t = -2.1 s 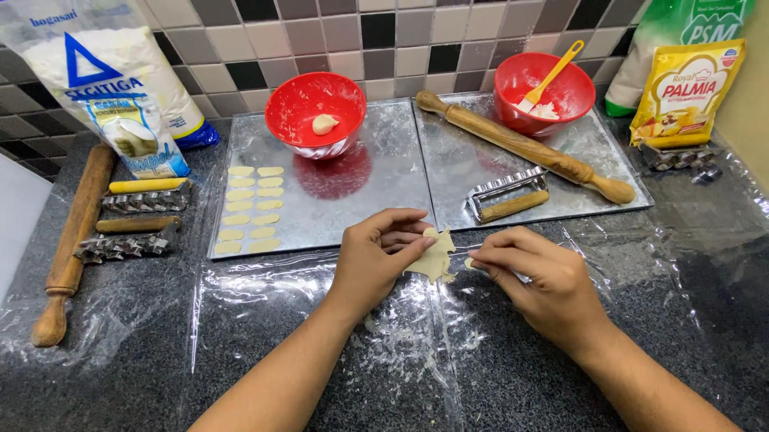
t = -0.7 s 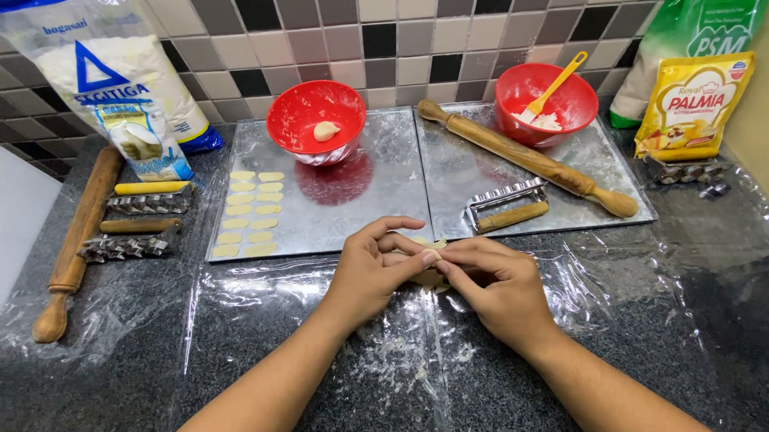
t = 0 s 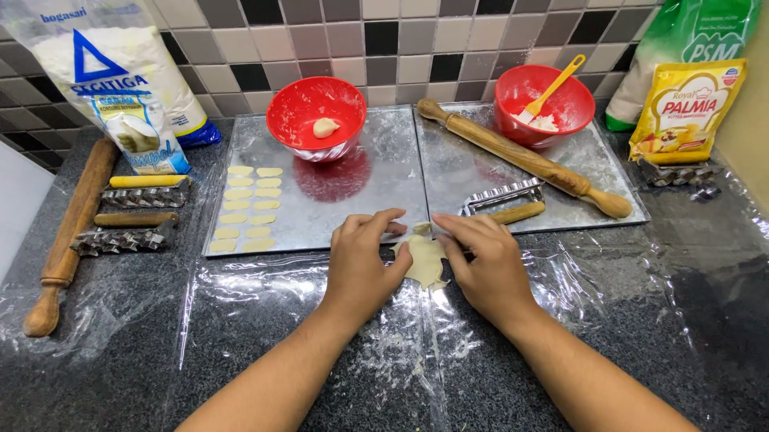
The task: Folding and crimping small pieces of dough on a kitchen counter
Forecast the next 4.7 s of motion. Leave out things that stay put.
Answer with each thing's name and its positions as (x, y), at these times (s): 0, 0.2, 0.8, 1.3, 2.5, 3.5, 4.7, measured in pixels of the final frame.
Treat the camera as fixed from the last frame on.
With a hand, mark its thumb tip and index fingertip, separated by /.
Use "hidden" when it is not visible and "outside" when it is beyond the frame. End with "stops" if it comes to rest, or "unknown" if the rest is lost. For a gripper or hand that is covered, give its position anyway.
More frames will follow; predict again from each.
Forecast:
flat oblong dough piece: (465, 269) (465, 269) (465, 269) (467, 268) (434, 246) (315, 240) (294, 243)
left hand: (402, 249)/(405, 215) (401, 249)/(406, 216) (400, 251)/(408, 217) (401, 251)/(409, 218) (420, 250)/(406, 217) (298, 236)/(292, 214) (274, 218)/(262, 214)
right hand: (441, 233)/(430, 221) (472, 236)/(462, 222) (486, 270)/(475, 238) (483, 269)/(476, 227) (443, 254)/(453, 229) (439, 256)/(444, 236) (443, 255)/(446, 238)

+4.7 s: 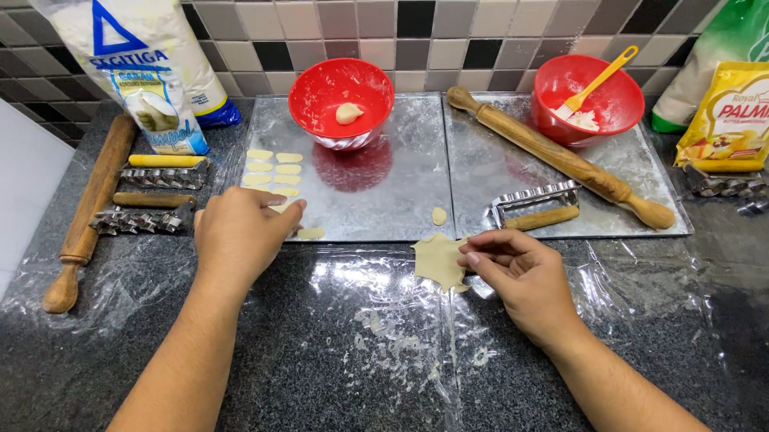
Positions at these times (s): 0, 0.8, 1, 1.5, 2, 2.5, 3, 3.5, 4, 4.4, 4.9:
flat oblong dough piece: (286, 202) (286, 202) (286, 202) (286, 202) (282, 205) (329, 187) (390, 240) (410, 266) (431, 293) (429, 296) (449, 289)
left hand: (294, 208)/(281, 202) (264, 202)/(272, 176) (263, 203)/(270, 171) (271, 196)/(266, 166) (273, 194)/(264, 162) (317, 188)/(299, 152) (380, 253)/(379, 197) (390, 233)/(394, 196) (413, 292)/(434, 226) (416, 326)/(442, 242) (445, 303)/(453, 278)
right hand: (466, 257)/(471, 240) (467, 257)/(471, 239) (467, 258)/(471, 239) (467, 257)/(470, 241) (466, 258)/(470, 242) (462, 262)/(464, 246) (448, 281)/(449, 267) (447, 278)/(448, 266) (429, 312)/(426, 284) (437, 302)/(433, 293) (448, 286)/(451, 289)

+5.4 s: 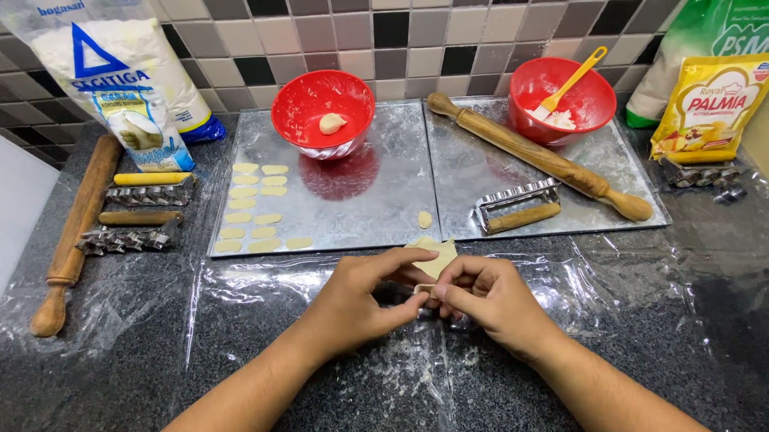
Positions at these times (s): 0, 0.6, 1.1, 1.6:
flat oblong dough piece: (425, 290) (376, 252) (303, 206) (274, 200)
left hand: (428, 300)/(439, 258) (362, 265)/(363, 227) (291, 203)/(289, 176) (260, 202)/(251, 185)

